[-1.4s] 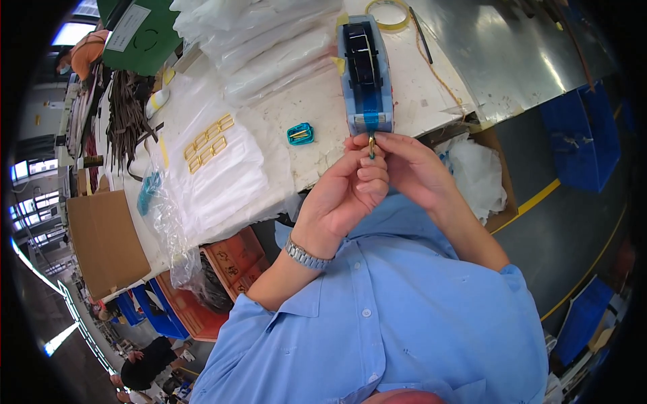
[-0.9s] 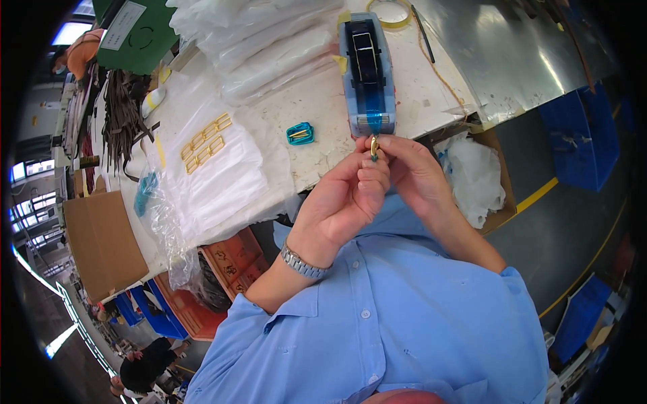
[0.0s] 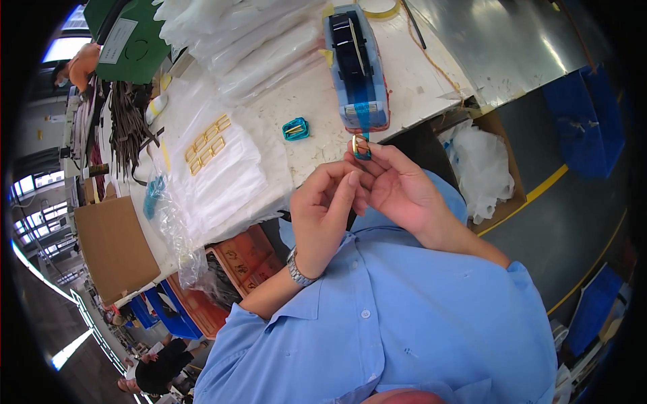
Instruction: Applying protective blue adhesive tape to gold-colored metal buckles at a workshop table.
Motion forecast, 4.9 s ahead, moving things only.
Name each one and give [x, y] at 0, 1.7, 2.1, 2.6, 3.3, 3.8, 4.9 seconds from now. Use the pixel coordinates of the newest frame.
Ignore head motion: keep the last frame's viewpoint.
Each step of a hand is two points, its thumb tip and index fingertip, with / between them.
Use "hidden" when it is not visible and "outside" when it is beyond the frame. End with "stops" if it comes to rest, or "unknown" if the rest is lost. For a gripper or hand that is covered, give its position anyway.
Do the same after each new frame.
gold metal buckle: [361, 148] [353, 127] [357, 137] stops
left hand: [363, 180]/[371, 179] [355, 132]/[345, 147] [356, 153]/[346, 135] [347, 146]/[350, 133] [345, 136]/[346, 130] [350, 131]/[350, 124] [346, 133]/[347, 123]
right hand: [379, 146]/[358, 144] [362, 128]/[352, 139] [368, 126]/[352, 131] [368, 125]/[354, 129] [373, 135]/[352, 140] [367, 125]/[350, 132] [369, 124]/[353, 129]

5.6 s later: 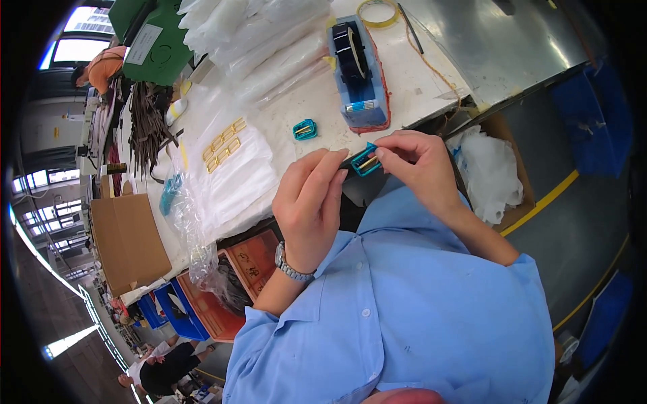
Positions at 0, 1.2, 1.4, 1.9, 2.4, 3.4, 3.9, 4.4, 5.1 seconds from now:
gold metal buckle: [366, 161] [345, 174] [343, 172] [308, 130] [311, 131] [304, 132] stops
gold metal buckle: [234, 145] [234, 145] [234, 145] [234, 145] [234, 145] [235, 144] [237, 142] [242, 129] [358, 148]
left hand: [343, 176]/[342, 158] [340, 187]/[334, 161] [331, 180]/[327, 155] [307, 142]/[304, 121] [310, 143]/[309, 123] [234, 153]/[230, 153] [238, 149]/[237, 145] [240, 138]/[240, 136] [354, 147]/[358, 150]
right hand: [379, 154]/[373, 147] [349, 165]/[344, 165] [344, 162]/[339, 161] [354, 177]/[344, 171] [359, 176]/[349, 175] [391, 93]/[385, 94] [377, 97]/[377, 96] [371, 97]/[371, 97] [375, 155]/[368, 150]

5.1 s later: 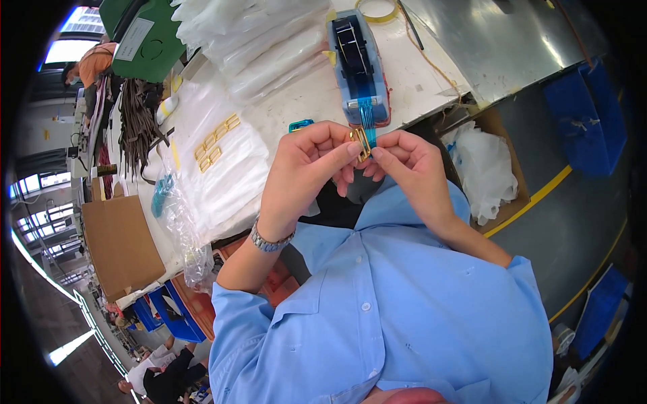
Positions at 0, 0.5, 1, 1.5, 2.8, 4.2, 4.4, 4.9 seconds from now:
right hand: [376, 151]/[369, 146] [381, 147]/[368, 149] [378, 146]/[361, 149] [383, 148]/[368, 153] [381, 123]/[357, 131] [380, 127]/[353, 127] [379, 136]/[354, 134] [379, 141]/[360, 143]

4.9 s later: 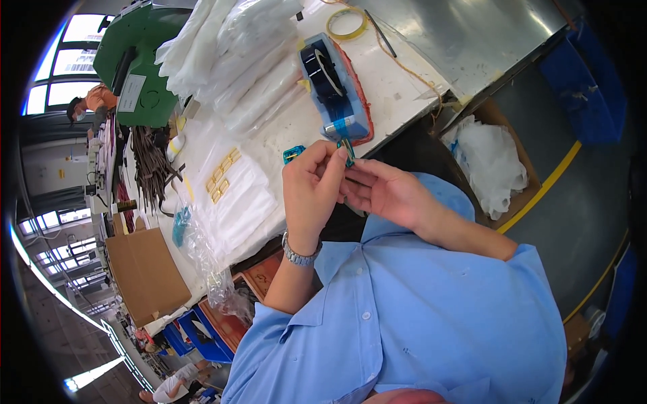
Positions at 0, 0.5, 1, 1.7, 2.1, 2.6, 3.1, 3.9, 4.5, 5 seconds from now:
gold metal buckle: [346, 153] [346, 152] [342, 151] [344, 151] [344, 147] [344, 144] [362, 174] [359, 184] [340, 182] [338, 210]
left hand: [342, 150]/[345, 160] [340, 148]/[339, 163] [335, 162]/[326, 153] [336, 152]/[334, 146] [337, 149]/[330, 151] [339, 148]/[338, 142] [354, 172]/[355, 169] [349, 181]/[344, 178] [333, 191]/[324, 184] [327, 214]/[322, 208]
right hand: [366, 155]/[349, 160] [350, 141]/[344, 147] [352, 141]/[340, 144] [360, 147]/[346, 152] [355, 138]/[341, 145] [352, 136]/[341, 145] [368, 163]/[358, 170] [364, 174]/[362, 170] [353, 175]/[348, 169] [360, 200]/[347, 188]

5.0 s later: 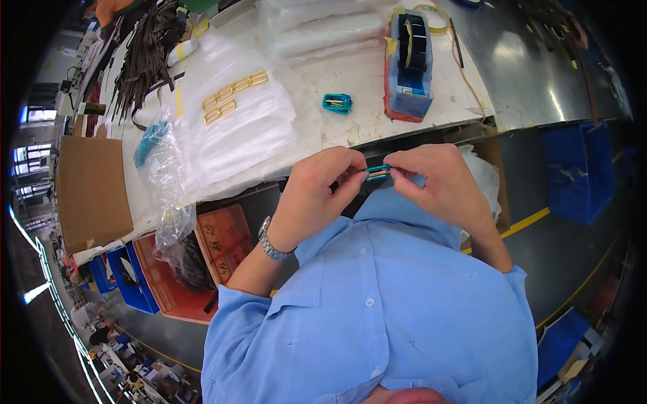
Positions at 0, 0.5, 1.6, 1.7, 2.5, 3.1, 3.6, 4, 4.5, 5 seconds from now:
gold metal buckle: [377, 173] [358, 179] [347, 102] [348, 102] [341, 99] stops
gold metal buckle: [227, 107] [227, 107] [227, 107] [227, 107] [226, 106] [246, 80] [321, 108] [370, 120] [401, 135] [398, 134]
left hand: [358, 174]/[357, 165] [345, 184]/[345, 175] [340, 116]/[352, 84] [340, 116]/[352, 84] [227, 108]/[224, 108] [239, 88]/[233, 90] [315, 107]/[317, 108] [364, 119]/[364, 121] [403, 137]/[399, 141] [402, 134]/[399, 138]
right hand: [399, 172]/[390, 156] [378, 182]/[377, 181] [373, 146]/[359, 139] [373, 146]/[360, 139] [438, 91]/[431, 92] [440, 80]/[436, 77] [433, 87]/[431, 82] [420, 89]/[421, 89] [409, 145]/[399, 139] [409, 147]/[396, 140]

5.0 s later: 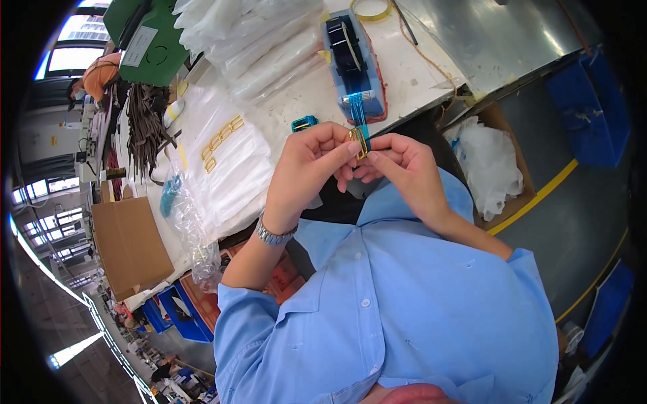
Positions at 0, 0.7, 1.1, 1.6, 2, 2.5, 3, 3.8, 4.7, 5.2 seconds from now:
gold metal buckle: [358, 142] [361, 138] [363, 142] [366, 138] [362, 134] [359, 125] [363, 123] [358, 129] stops
left hand: [356, 143]/[357, 147] [360, 135]/[359, 142] [356, 137]/[357, 146] [360, 133]/[373, 135] [355, 130]/[365, 135] [355, 129]/[366, 127] [358, 128]/[379, 130] [358, 142]/[357, 142] [350, 115]/[344, 138] [357, 143]/[347, 126]
right hand: [372, 152]/[361, 148] [375, 144]/[361, 148] [377, 147]/[366, 153] [386, 146]/[373, 151] [395, 125]/[382, 135] [373, 115]/[352, 119] [374, 116]/[360, 121] [376, 141]/[361, 143] [362, 116]/[350, 121] [367, 118]/[353, 121]

